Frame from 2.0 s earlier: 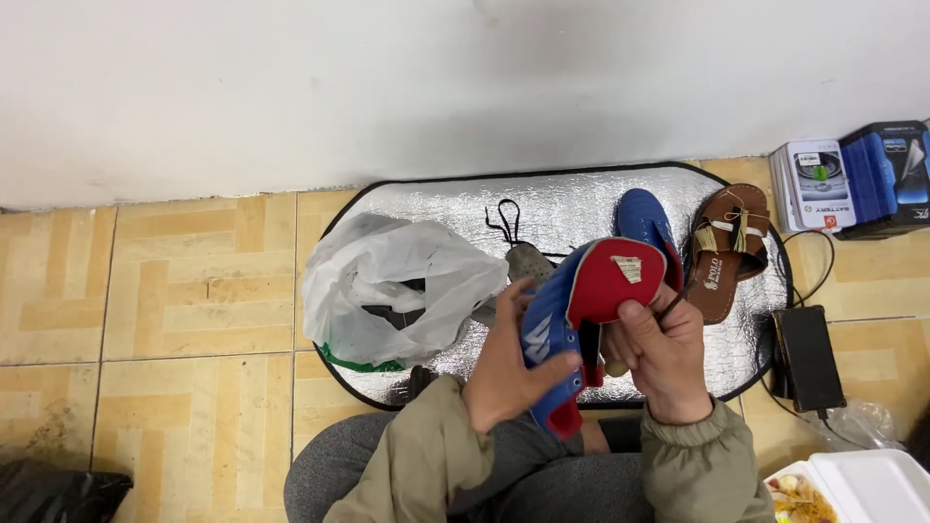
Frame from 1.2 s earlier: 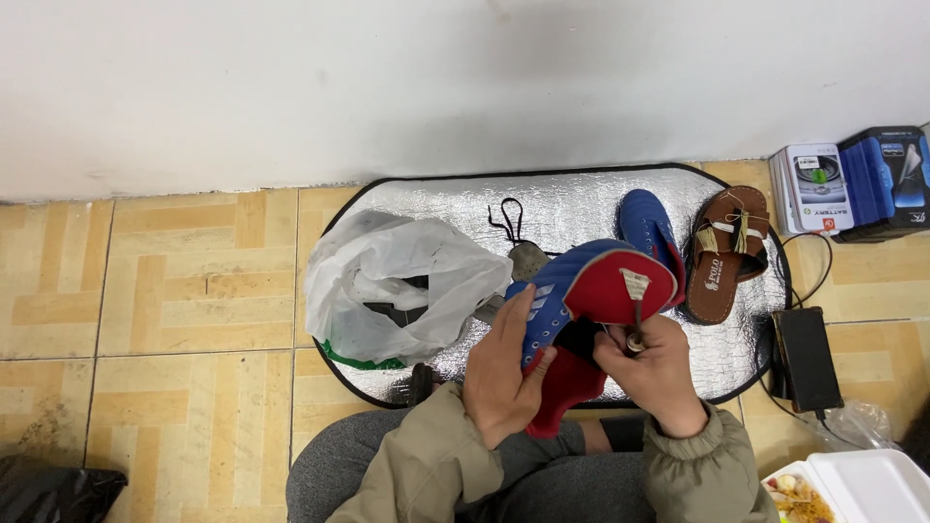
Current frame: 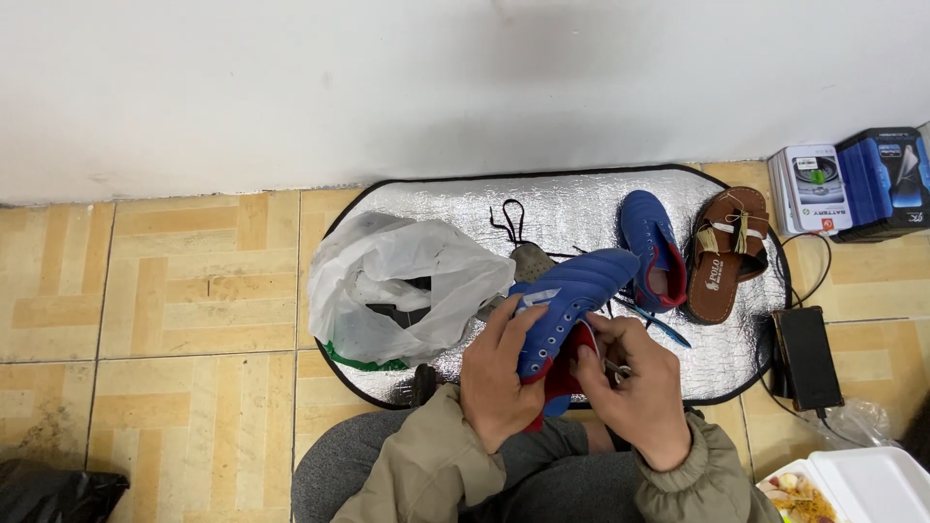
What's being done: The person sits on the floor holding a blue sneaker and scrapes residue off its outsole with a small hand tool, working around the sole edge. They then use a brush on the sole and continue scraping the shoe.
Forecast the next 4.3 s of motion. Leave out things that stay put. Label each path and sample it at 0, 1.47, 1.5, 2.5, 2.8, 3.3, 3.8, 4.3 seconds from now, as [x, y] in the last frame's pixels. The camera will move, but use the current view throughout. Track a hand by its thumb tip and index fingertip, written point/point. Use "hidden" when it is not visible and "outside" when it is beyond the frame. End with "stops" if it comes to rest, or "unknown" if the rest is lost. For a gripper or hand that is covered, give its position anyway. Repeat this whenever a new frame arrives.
blue sneaker with red lining: [564, 320] [565, 369] [563, 370] [566, 365] [564, 363] [538, 325] [543, 328] [616, 334]
small scraping tool with wooden handle: [619, 370] [616, 340] [620, 342] [653, 310] [631, 319] [646, 339] [669, 348] [734, 339]
left hand: [548, 360]/[543, 309] [571, 405]/[578, 339] [572, 408]/[577, 336] [574, 354]/[571, 295] [564, 354]/[565, 296] [510, 332]/[498, 298] [507, 331]/[497, 300] [549, 386]/[583, 331]
right hand: [586, 356]/[588, 323] [584, 334]/[599, 276] [589, 336]/[598, 277] [643, 307]/[649, 289] [623, 319]/[616, 310] [605, 342]/[595, 307] [639, 367]/[600, 303] [709, 324]/[676, 272]

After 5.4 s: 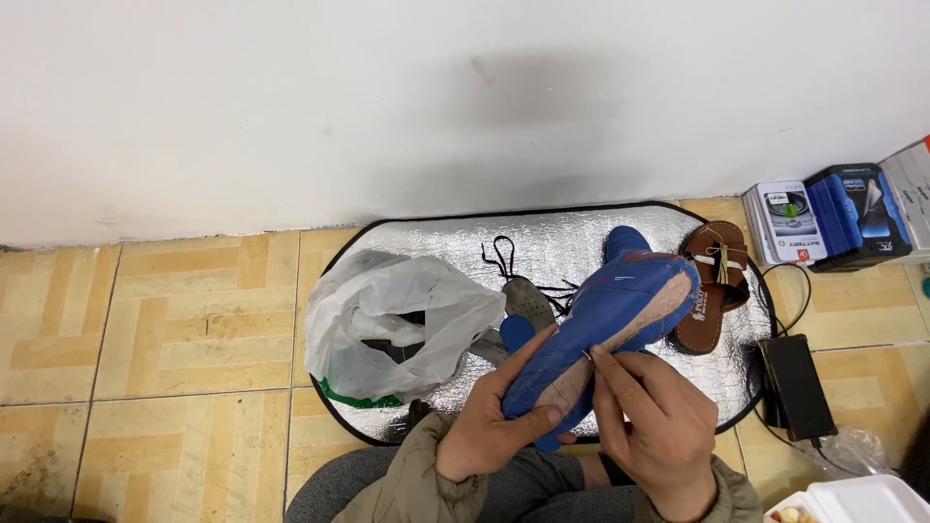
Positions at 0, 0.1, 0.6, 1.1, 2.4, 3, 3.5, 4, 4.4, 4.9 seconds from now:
small scraping tool with wooden handle: [603, 372] [604, 373] [600, 378] [593, 391] [590, 403] [596, 402] [591, 413] [601, 407] [591, 412] [600, 401]
right hand: [601, 372]/[596, 352] [604, 375]/[599, 355] [597, 381]/[599, 364] [583, 387]/[584, 374] [573, 397]/[574, 381] [576, 393]/[577, 377] [572, 398]/[575, 386] [581, 391]/[583, 375] [572, 398]/[574, 386] [581, 388]/[582, 371]

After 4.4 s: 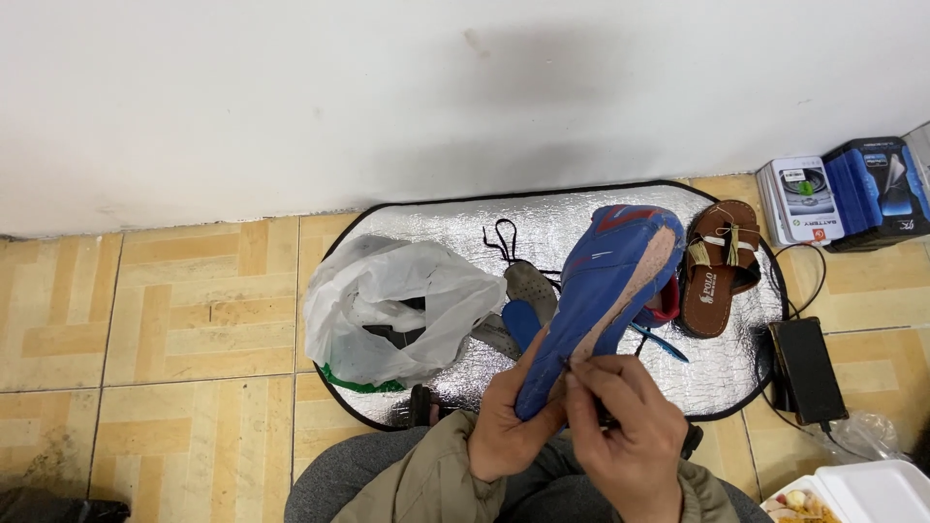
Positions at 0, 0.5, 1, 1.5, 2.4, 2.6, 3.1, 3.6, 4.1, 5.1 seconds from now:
blue sneaker with red lining: [602, 304] [602, 305] [604, 306] [609, 313] [606, 322] [608, 326] [605, 333] [602, 334] [601, 336] [611, 324]
small scraping tool with wooden handle: [593, 400] [602, 389] [613, 379] [606, 379] [633, 362] [653, 359] [686, 353] [670, 362] [672, 351] [618, 387]
right hand: [573, 386]/[575, 373] [583, 375]/[583, 358] [597, 365]/[599, 348] [595, 370]/[594, 353] [617, 352]/[619, 335] [634, 337]/[633, 321] [663, 331]/[665, 317] [651, 341]/[649, 325] [651, 328]/[652, 317] [604, 376]/[601, 361]

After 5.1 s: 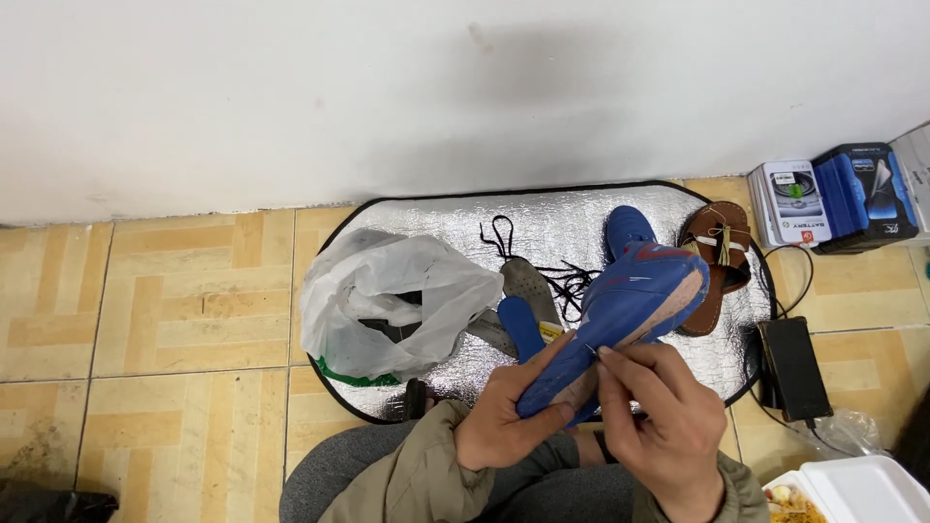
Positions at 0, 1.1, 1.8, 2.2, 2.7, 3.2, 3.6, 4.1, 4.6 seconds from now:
blue sneaker with red lining: [615, 323] [592, 315] [584, 313] [584, 312] [576, 324] [577, 326] [578, 330] [587, 340] [586, 342]
small scraping tool with wooden handle: [620, 385] [594, 384] [588, 388] [587, 386] [631, 381] [641, 389] [660, 367] [702, 354] [719, 351]
left hand: [562, 414]/[574, 338] [556, 400]/[557, 324] [555, 393]/[554, 316] [554, 395]/[555, 317] [535, 391]/[537, 315] [529, 394]/[533, 319] [529, 399]/[535, 322] [541, 406]/[550, 328] [542, 406]/[551, 329]
right hand: [606, 374]/[604, 359] [586, 370]/[581, 357] [573, 372]/[571, 358] [570, 363]/[568, 362] [621, 374]/[610, 355] [620, 374]/[611, 359] [642, 344]/[641, 328] [681, 332]/[684, 316] [695, 327]/[695, 312]

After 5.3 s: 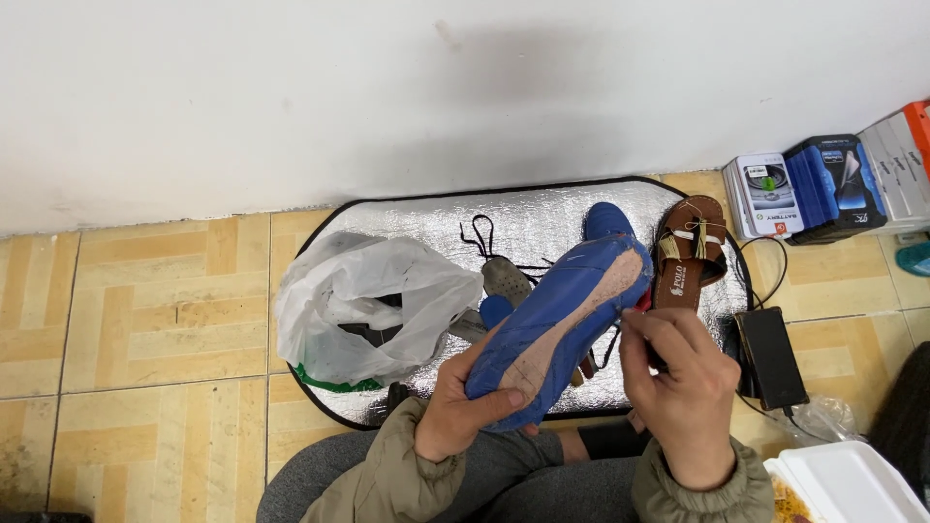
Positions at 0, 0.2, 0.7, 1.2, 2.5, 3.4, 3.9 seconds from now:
small scraping tool with wooden handle: [650, 350] [640, 362] [618, 376] [612, 376] [611, 382] [602, 387] [580, 400]
left hand: [522, 400]/[524, 321] [518, 399]/[521, 321] [517, 392]/[514, 316] [515, 390]/[516, 319] [515, 389]/[519, 317] [516, 387]/[521, 313] [512, 380]/[514, 310]
right hand: [633, 330]/[630, 314] [617, 342]/[614, 327] [593, 358]/[585, 351] [591, 370]/[580, 355] [585, 378]/[578, 369] [581, 392]/[571, 381] [574, 410]/[555, 396]

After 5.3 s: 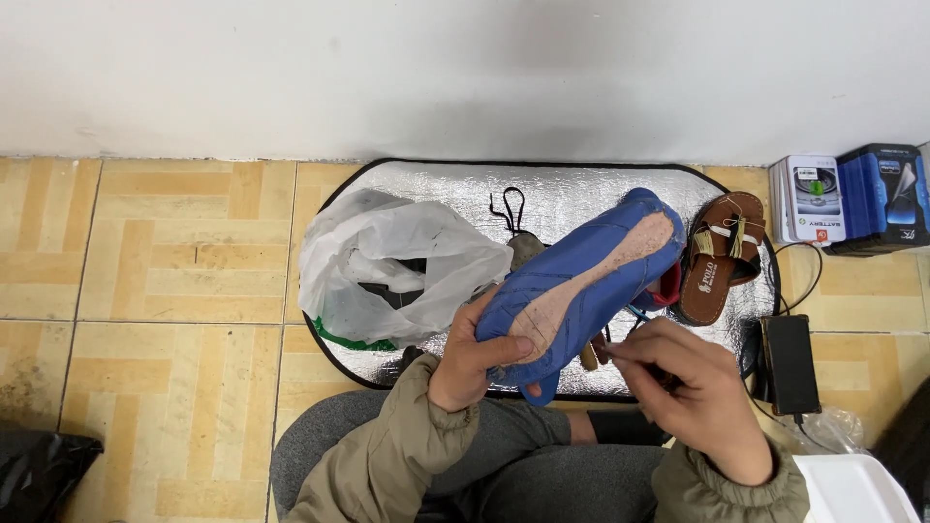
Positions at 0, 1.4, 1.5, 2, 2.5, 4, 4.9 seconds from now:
blue sneaker with red lining: [578, 291] [574, 289] [574, 288] [574, 287] [586, 300] [587, 310] [591, 308]
small scraping tool with wooden handle: [654, 373] [670, 339] [647, 362] [673, 342] [638, 377] [631, 382] [623, 392]
right hand: [620, 368]/[611, 356] [641, 319]/[643, 308] [614, 359]/[606, 347] [645, 324]/[646, 310] [608, 372]/[597, 359] [601, 377]/[592, 365] [599, 391]/[588, 381]

